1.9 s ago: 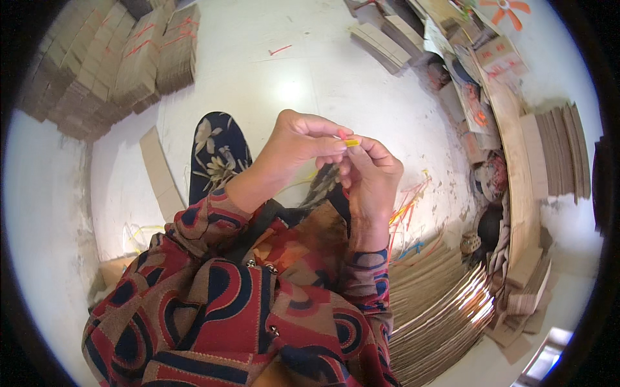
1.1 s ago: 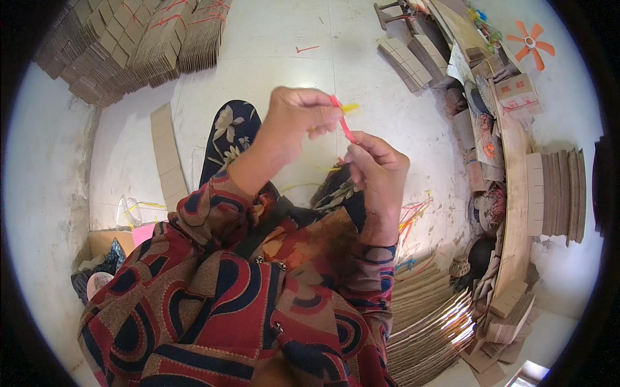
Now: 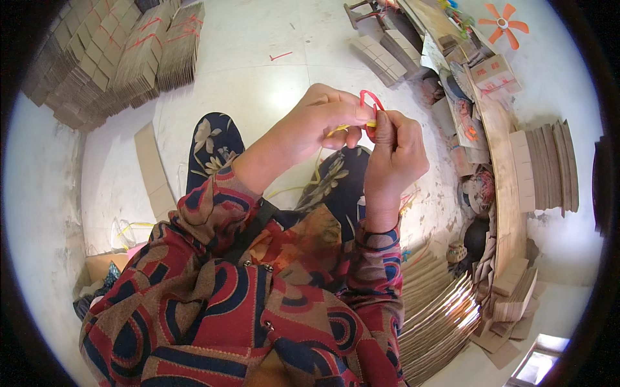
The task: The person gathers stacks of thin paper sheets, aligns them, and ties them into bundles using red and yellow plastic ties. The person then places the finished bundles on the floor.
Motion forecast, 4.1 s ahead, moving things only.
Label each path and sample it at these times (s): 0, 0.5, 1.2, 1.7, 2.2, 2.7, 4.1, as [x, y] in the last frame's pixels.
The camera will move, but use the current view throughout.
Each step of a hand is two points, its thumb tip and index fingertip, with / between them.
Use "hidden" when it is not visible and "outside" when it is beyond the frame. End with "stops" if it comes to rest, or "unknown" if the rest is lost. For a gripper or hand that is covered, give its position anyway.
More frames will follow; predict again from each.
red plastic tie: [373, 97] [360, 122] [349, 126] [344, 109] [330, 127] [340, 139] [338, 142]
yellow plastic tie: [355, 126] [351, 134] [357, 116] [337, 123] [293, 182] [327, 133] [323, 132]
left hand: [371, 123]/[375, 124] [343, 124]/[341, 131] [338, 109]/[343, 115] [335, 113]/[340, 121] [322, 128]/[331, 126] [318, 129]/[322, 136] [310, 132]/[317, 132]
right hand: [381, 115]/[384, 116] [387, 133]/[382, 139] [354, 128]/[354, 156] [345, 121]/[365, 156] [339, 125]/[370, 157] [371, 135]/[388, 158] [358, 133]/[356, 135]

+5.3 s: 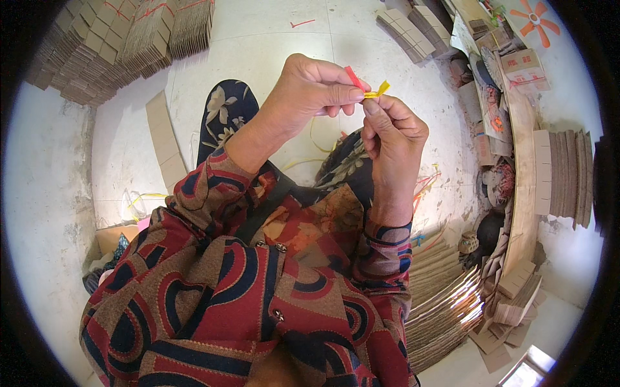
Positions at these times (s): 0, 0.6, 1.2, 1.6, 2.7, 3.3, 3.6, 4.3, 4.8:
red plastic tie: [355, 78] [363, 107] [355, 86] [351, 101] [362, 83] [362, 98] [364, 79] [359, 96] [344, 113]
yellow plastic tie: [376, 93] [381, 87] [354, 56] [357, 64] [372, 105] [376, 86] [376, 92] [346, 109] [317, 138]
left hand: [360, 93]/[365, 88] [359, 92]/[355, 91] [336, 62]/[337, 63] [345, 70]/[344, 73] [359, 99]/[357, 110] [353, 82]/[359, 87] [354, 85]/[359, 94] [336, 112]/[349, 107] [337, 117]/[340, 117]
right hand: [372, 101]/[365, 98] [372, 93]/[364, 98] [370, 118]/[372, 107] [372, 134]/[374, 122] [391, 108]/[383, 112] [373, 105]/[361, 115] [374, 96]/[365, 120] [357, 107]/[375, 132] [352, 113]/[371, 135]

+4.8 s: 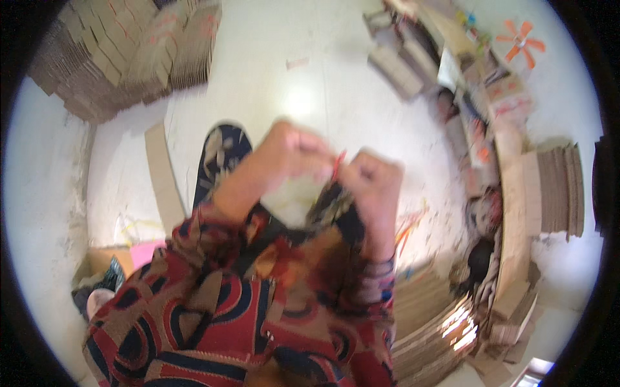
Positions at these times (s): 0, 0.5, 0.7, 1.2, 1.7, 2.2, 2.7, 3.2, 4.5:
red plastic tie: [337, 164] [337, 175] [319, 180] [297, 191] [298, 235] [293, 203] [283, 181] [290, 160] [313, 241]
yellow plastic tie: [313, 186] [288, 210] [298, 176] [286, 214] [307, 184] [328, 152] [239, 110] [225, 134] [134, 107]
left hand: [331, 168]/[334, 168] [312, 171]/[316, 168] [287, 170]/[292, 169] [266, 189]/[262, 189] [283, 211]/[291, 201] [209, 158]/[209, 144] [243, 148]/[246, 140] [208, 120]/[208, 120] [139, 133]/[140, 120]
right hand: [344, 164]/[361, 184] [350, 170]/[362, 191] [347, 179]/[360, 198] [334, 190]/[340, 199] [289, 180]/[254, 169] [421, 154]/[404, 165] [331, 230]/[310, 217] [392, 184]/[384, 190] [471, 203]/[463, 196]

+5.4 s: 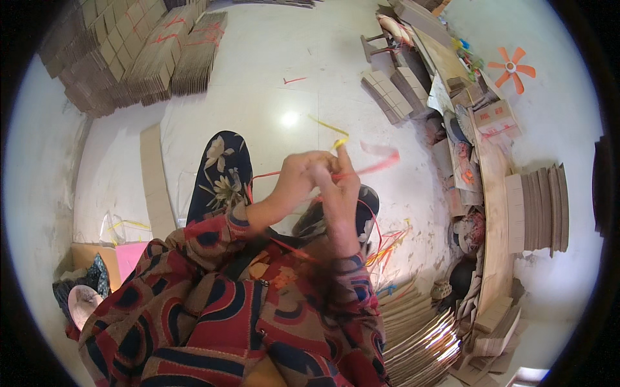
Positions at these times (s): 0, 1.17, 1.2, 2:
red plastic tie: [363, 171] [324, 140] [315, 129] [272, 129]
yellow plastic tie: [334, 133] [303, 132] [297, 123] [250, 145]
left hand: [329, 160]/[332, 166] [326, 149]/[330, 156] [326, 149]/[329, 158] [171, 76]/[166, 93]
right hand: [319, 163]/[332, 147] [313, 178]/[312, 186] [311, 180]/[312, 187] [363, 183]/[362, 186]

